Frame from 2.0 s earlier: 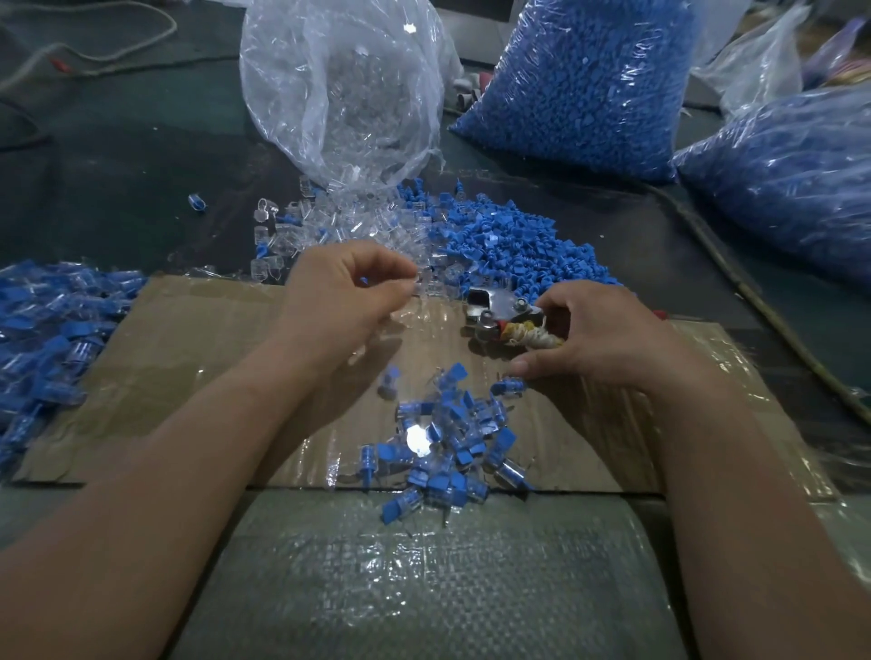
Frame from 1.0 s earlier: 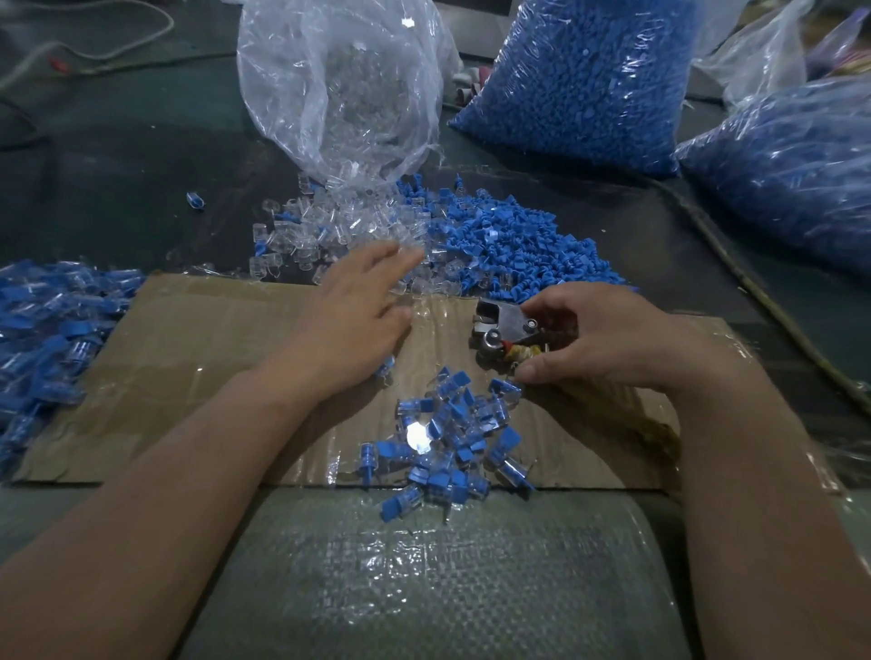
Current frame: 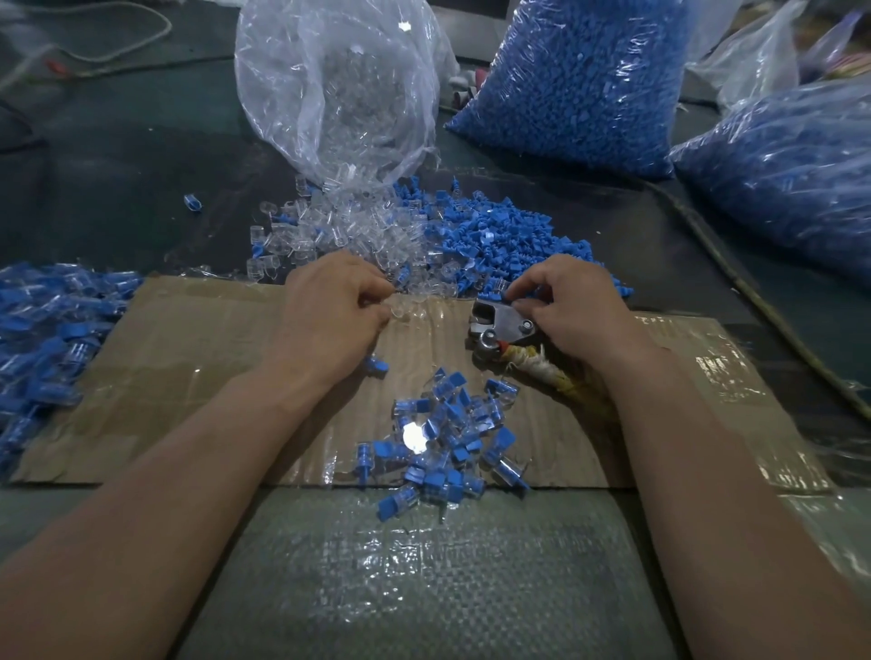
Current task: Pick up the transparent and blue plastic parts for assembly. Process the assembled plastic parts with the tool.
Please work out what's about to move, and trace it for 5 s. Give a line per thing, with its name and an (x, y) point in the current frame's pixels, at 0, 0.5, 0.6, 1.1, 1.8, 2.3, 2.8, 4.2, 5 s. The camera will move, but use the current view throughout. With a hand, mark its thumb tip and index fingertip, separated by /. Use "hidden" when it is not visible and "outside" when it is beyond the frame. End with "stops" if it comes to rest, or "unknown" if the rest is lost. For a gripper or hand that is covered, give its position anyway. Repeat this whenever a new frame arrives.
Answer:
metal pliers with red and taped handles: (533, 358) (533, 358) (533, 358) (533, 358) (533, 358) (533, 358) (533, 358) (527, 340) (512, 278)
small blue and clear plastic part: hidden (404, 282) (408, 282) (433, 283) (436, 281) (436, 293) (441, 294) (425, 285) (406, 264)
left hand: (392, 292)/(393, 272) (402, 280)/(402, 281) (405, 281)/(404, 284) (430, 294)/(417, 283) (439, 292)/(433, 280) (429, 303)/(427, 292) (438, 307)/(440, 297) (426, 294)/(417, 285) (402, 271)/(401, 261)
right hand: (512, 293)/(500, 290) (524, 250)/(515, 250) (518, 248)/(517, 246) (445, 277)/(448, 276) (426, 289)/(446, 294) (428, 306)/(420, 256) (442, 300)/(435, 263) (525, 397)/(524, 307) (514, 306)/(512, 272)

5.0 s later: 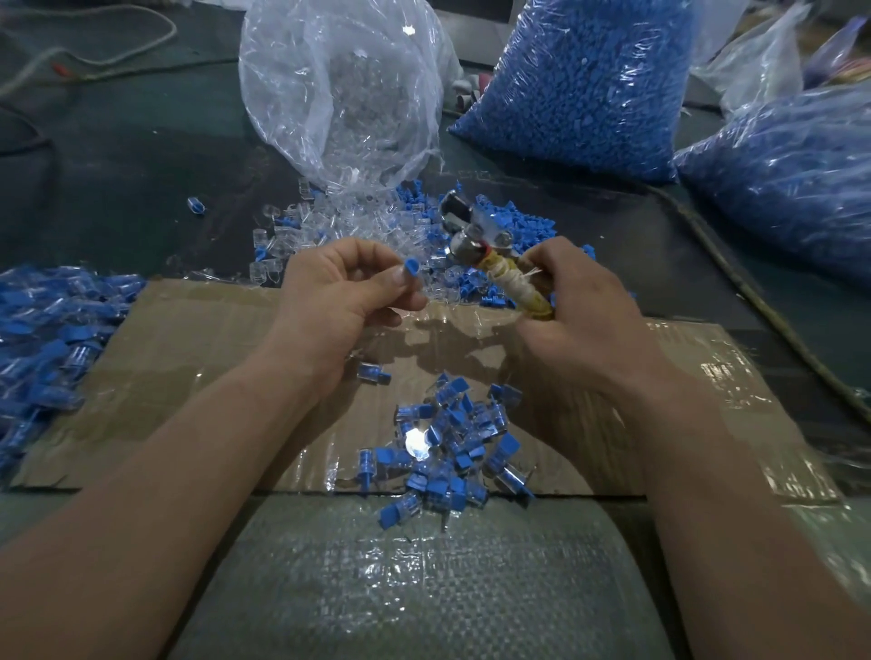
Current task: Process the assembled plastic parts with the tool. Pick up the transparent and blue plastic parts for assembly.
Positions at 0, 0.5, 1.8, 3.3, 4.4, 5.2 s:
metal pliers with red and taped handles: (517, 283) (489, 306) (516, 314) (522, 325) (608, 326) (608, 326)
small blue and clear plastic part: (411, 269) (405, 259) (454, 379) hidden hidden hidden
small blue and clear plastic part: hidden hidden hidden (405, 292) (399, 300) (450, 276)
left hand: (406, 276)/(406, 266) (404, 271)/(406, 261) (449, 371)/(449, 358) (402, 286)/(399, 279) (411, 312)/(418, 280) (447, 296)/(438, 289)
right hand: (519, 312)/(517, 278) (483, 335)/(486, 301) (481, 355)/(512, 296) (488, 356)/(526, 305) (490, 283)/(503, 247) (439, 288)/(455, 264)

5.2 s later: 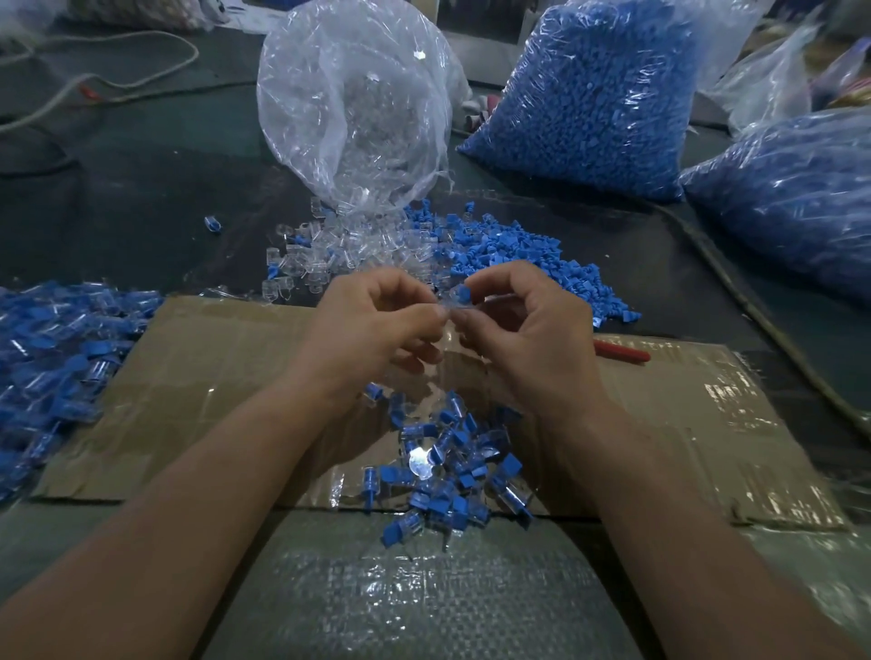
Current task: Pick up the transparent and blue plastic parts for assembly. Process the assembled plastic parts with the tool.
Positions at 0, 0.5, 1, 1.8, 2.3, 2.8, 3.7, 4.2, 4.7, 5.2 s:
metal pliers with red and taped handles: (610, 350) (610, 350) (610, 350) (610, 350) (610, 350) (529, 352) (503, 324) (497, 325) (489, 327) (510, 317)
small blue and clear plastic part: (455, 298) (452, 295) (448, 306) (447, 313) (434, 303) (432, 300) (417, 281) (419, 286) (412, 285) (417, 290)
left hand: (451, 317)/(442, 311) (455, 318)/(449, 300) (445, 322)/(450, 301) (450, 323)/(442, 313) (432, 310)/(428, 306) (428, 312)/(425, 304) (419, 295)/(415, 283) (418, 292)/(418, 283) (414, 292)/(413, 285) (408, 293)/(409, 287)
right hand: (444, 310)/(459, 287) (442, 310)/(444, 271) (442, 314)/(450, 299) (445, 317)/(442, 294) (503, 314)/(516, 274) (510, 386)/(536, 335) (490, 351)/(497, 310) (486, 351)/(484, 322) (482, 351)/(479, 324) (492, 333)/(505, 298)

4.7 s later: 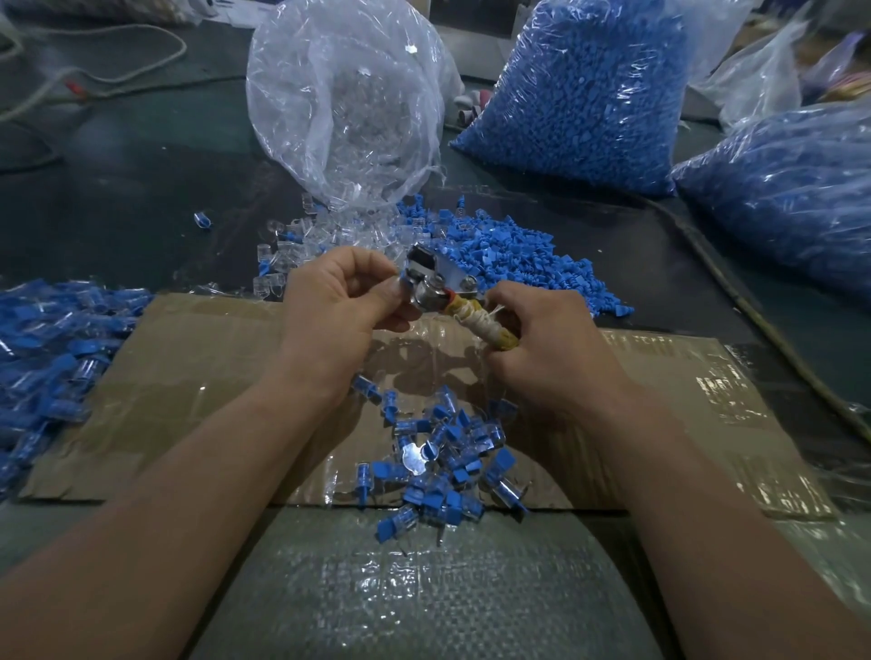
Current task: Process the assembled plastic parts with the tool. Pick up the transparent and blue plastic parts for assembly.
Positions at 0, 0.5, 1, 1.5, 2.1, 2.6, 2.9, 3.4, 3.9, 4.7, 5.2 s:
metal pliers with red and taped handles: (482, 321) (502, 312) (521, 319) (523, 327) (521, 329) (519, 330) (520, 330) (519, 329) (517, 325) (609, 338) (609, 338)
small blue and clear plastic part: (404, 280) (409, 285) (453, 409) hidden hidden hidden hidden hidden hidden hidden hidden
small blue and clear plastic part: hidden hidden hidden hidden hidden hidden hidden (395, 306) (398, 325) (458, 313) (444, 304)
left hand: (406, 287)/(406, 280) (401, 289)/(402, 282) (460, 402)/(458, 398) (342, 279)/(347, 252) (352, 281)/(353, 240) (405, 299)/(393, 252) (396, 298)/(388, 287) (385, 293)/(404, 276) (398, 316)/(409, 308) (454, 330)/(465, 312) (440, 321)/(447, 295)
right hand: (475, 346)/(472, 319) (485, 328)/(498, 293) (493, 345)/(533, 299) (491, 354)/(530, 310) (489, 358)/(528, 314) (489, 358)/(527, 311) (490, 358)/(528, 310) (490, 358)/(528, 309) (493, 345)/(529, 301) (452, 319)/(439, 296) (457, 309)/(463, 316)

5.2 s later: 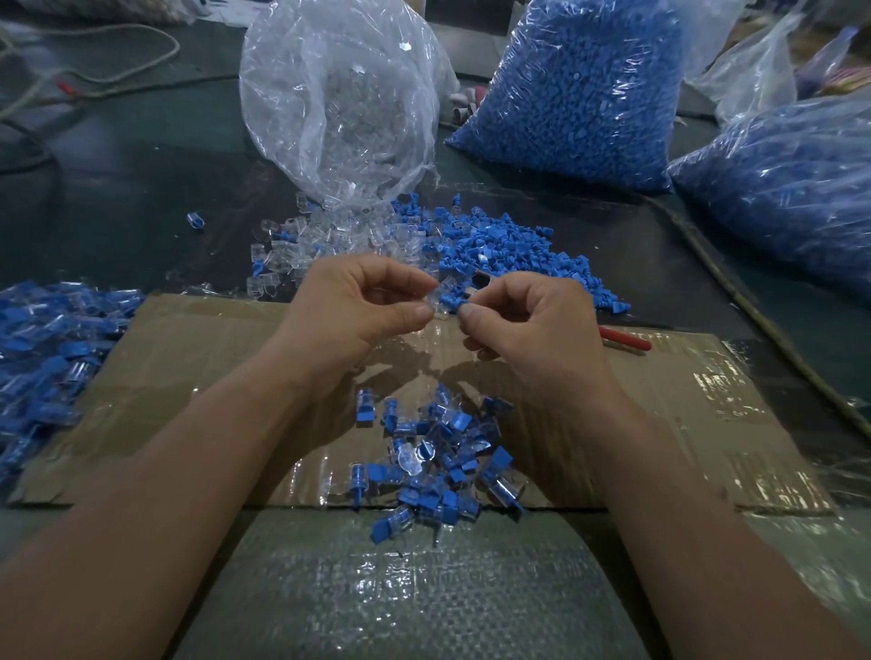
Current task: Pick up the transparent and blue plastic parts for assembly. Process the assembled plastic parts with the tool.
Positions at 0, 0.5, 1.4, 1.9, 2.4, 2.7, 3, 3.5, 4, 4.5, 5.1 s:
metal pliers with red and taped handles: (611, 336) (611, 336) (611, 336) (611, 336) (611, 336) (611, 336) (611, 336) (527, 334) (533, 279) (499, 302) (489, 316)
small blue and clear plastic part: (438, 302) (441, 307) (444, 306) (443, 308) (439, 312) (440, 312) (428, 297) (425, 291) (415, 282) (411, 270) (411, 270)
left hand: (434, 319)/(441, 292) (440, 312)/(437, 300) (442, 316)/(441, 304) (438, 317)/(436, 309) (432, 322)/(433, 312) (435, 321)/(435, 311) (422, 306)/(421, 299) (421, 303)/(419, 294) (410, 292)/(409, 283) (409, 279)/(408, 270) (412, 280)/(412, 270)
right hand: (451, 307)/(458, 314) (449, 312)/(462, 324) (437, 317)/(443, 263) (440, 317)/(441, 265) (436, 319)/(432, 284) (433, 324)/(432, 284) (488, 320)/(509, 261) (511, 366)/(538, 310) (545, 321)/(535, 279) (503, 332)/(492, 288) (477, 345)/(481, 305)

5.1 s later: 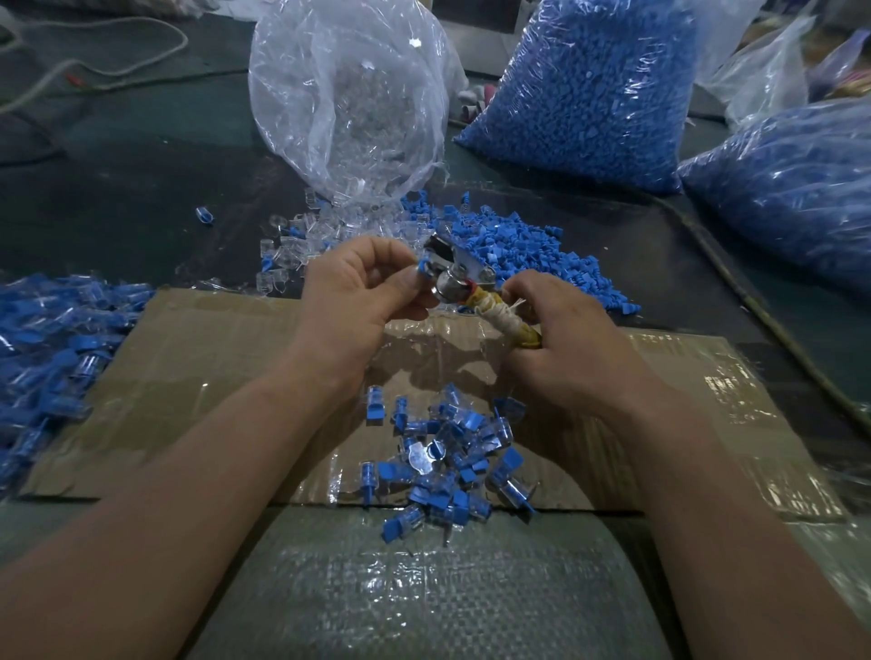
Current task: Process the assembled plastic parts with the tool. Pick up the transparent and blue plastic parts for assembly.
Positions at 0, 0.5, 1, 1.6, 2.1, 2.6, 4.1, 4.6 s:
metal pliers with red and taped handles: (502, 316) (498, 315) (491, 314) (521, 296) (539, 310) (564, 306) (628, 330) (628, 330)
small blue and clear plastic part: (423, 268) (419, 269) (413, 269) (443, 315) hidden hidden hidden hidden
left hand: (424, 278)/(424, 268) (425, 275)/(423, 267) (420, 274)/(420, 268) (433, 322)/(427, 313) (450, 319)/(448, 327) (395, 295)/(396, 276) (417, 310)/(422, 284) (428, 319)/(435, 275)
right hand: (487, 344)/(492, 305) (483, 339)/(479, 306) (483, 337)/(480, 310) (506, 321)/(525, 287) (508, 337)/(552, 292) (530, 325)/(589, 301) (499, 305)/(495, 282) (483, 307)/(481, 286)

